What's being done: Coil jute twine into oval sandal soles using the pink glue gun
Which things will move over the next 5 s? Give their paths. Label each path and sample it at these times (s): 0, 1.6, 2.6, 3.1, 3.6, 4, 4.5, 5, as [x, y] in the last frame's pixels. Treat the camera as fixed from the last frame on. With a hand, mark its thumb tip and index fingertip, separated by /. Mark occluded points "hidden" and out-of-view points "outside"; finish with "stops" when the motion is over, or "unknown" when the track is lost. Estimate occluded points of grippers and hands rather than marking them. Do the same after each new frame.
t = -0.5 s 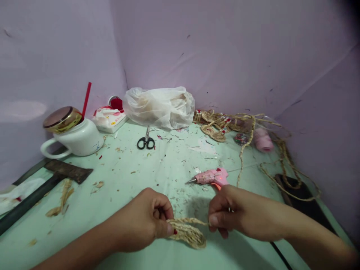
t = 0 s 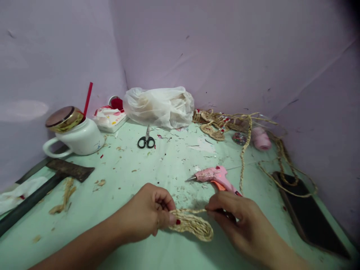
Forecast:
coiled jute sole: [191, 226] hidden hidden hidden [192, 220] [195, 220] [196, 221] [183, 203]
braided jute twine: [243, 156] [244, 165] [250, 167] [250, 175] [251, 173] [249, 173] [250, 171] [255, 168]
right hand: [210, 210]/[207, 217] [211, 231]/[198, 231] [212, 240]/[211, 244] [217, 253]/[220, 261] [206, 228]/[214, 236] [207, 227]/[213, 236] [209, 228]/[210, 233] [264, 198]/[262, 193]

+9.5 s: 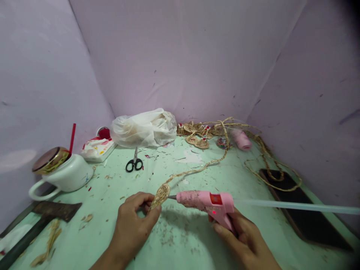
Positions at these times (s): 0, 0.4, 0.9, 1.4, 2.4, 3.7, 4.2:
coiled jute sole: [160, 197] [160, 198] [162, 194] [161, 193] [144, 213] [169, 240] [169, 236]
braided jute twine: [211, 164] [211, 164] [211, 164] [211, 164] [189, 173] [233, 178] [231, 180]
pink glue gun: [209, 204] [211, 200] [208, 205] [206, 204] [197, 192] stops
left hand: [159, 204]/[157, 204] [159, 204]/[157, 206] [161, 202]/[160, 204] [161, 201]/[158, 202] [134, 216]/[138, 205] [159, 236]/[164, 238] [162, 234]/[165, 230]
right hand: [213, 218]/[204, 205] [214, 217]/[208, 209] [213, 219]/[206, 209] [211, 220]/[205, 209] [197, 169]/[184, 152] [200, 240]/[197, 249] [199, 244]/[194, 251]

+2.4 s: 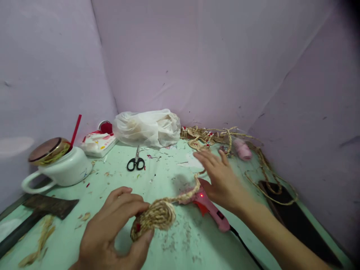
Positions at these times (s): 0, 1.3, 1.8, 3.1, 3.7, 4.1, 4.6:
coiled jute sole: [154, 218] [172, 246] [171, 242] [174, 239] stops
braided jute twine: [197, 178] [240, 188] [237, 190] [237, 192] [248, 202] stops
left hand: [142, 220]/[149, 209] [162, 241]/[167, 243] [165, 239]/[167, 236] [168, 242]/[165, 251] stops
right hand: [203, 175]/[192, 157] [204, 249]/[200, 257] [203, 253]/[197, 259] [214, 259]/[211, 267] [204, 256]/outside [192, 253]/[189, 269] [201, 262]/[193, 260]

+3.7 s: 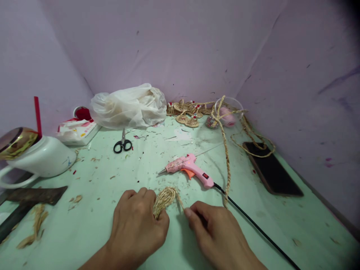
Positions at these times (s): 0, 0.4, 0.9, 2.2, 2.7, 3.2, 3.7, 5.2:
coiled jute sole: [163, 202] [163, 201] [164, 201] [165, 202] [166, 202] [166, 202] [166, 202] [164, 188]
braided jute twine: [227, 159] [227, 157] [227, 158] [215, 158] [210, 158] [207, 158] [207, 158] [203, 145]
left hand: [157, 204]/[154, 211] [157, 204]/[155, 209] [155, 205]/[154, 211] [159, 204]/[159, 213] [160, 205]/[161, 214] [160, 205]/[161, 215] [161, 207]/[161, 215] [162, 196]/[158, 192]
right hand: [189, 209]/[192, 228] [179, 209]/[177, 221] [188, 214]/[182, 213] [176, 228]/[167, 214] [175, 232]/[166, 214] [173, 233]/[166, 225] [174, 235]/[166, 221] [176, 193]/[185, 160]

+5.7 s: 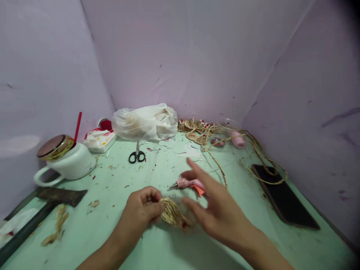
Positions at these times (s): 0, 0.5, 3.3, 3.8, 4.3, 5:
coiled jute sole: [173, 214] [153, 178] [165, 198] [165, 196] stops
pink glue gun: [192, 184] [196, 181] [208, 201] [211, 198] [213, 196] [213, 191]
left hand: [166, 203]/[161, 204] [147, 187]/[146, 178] [163, 199]/[163, 201] [159, 198]/[160, 199] [157, 197]/[159, 197] [157, 195]/[158, 195]
right hand: [191, 199]/[190, 161] [208, 194]/[210, 194] [208, 218]/[206, 208] [211, 216]/[206, 209] [212, 209]/[210, 209] [215, 204]/[217, 216]

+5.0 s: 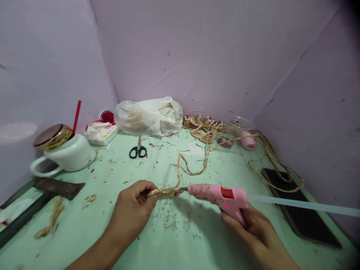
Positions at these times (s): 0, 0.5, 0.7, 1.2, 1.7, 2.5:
coiled jute sole: [165, 194] [166, 193] [166, 193] [169, 204] [166, 254] [181, 258]
braided jute twine: [196, 174] [196, 174] [196, 174] [196, 174] [206, 160] [202, 191]
pink glue gun: [221, 197] [223, 194] [223, 194] [205, 181] stops
left hand: [157, 195]/[157, 195] [157, 195]/[157, 196] [158, 194]/[157, 195] [156, 201]/[156, 203] [159, 256]/[158, 245] [164, 247]/[170, 225]
right hand: [221, 211]/[222, 223] [221, 209]/[221, 215] [222, 209]/[230, 224] [210, 188]/[213, 197] [212, 159]/[212, 160] [217, 214]/[199, 204]

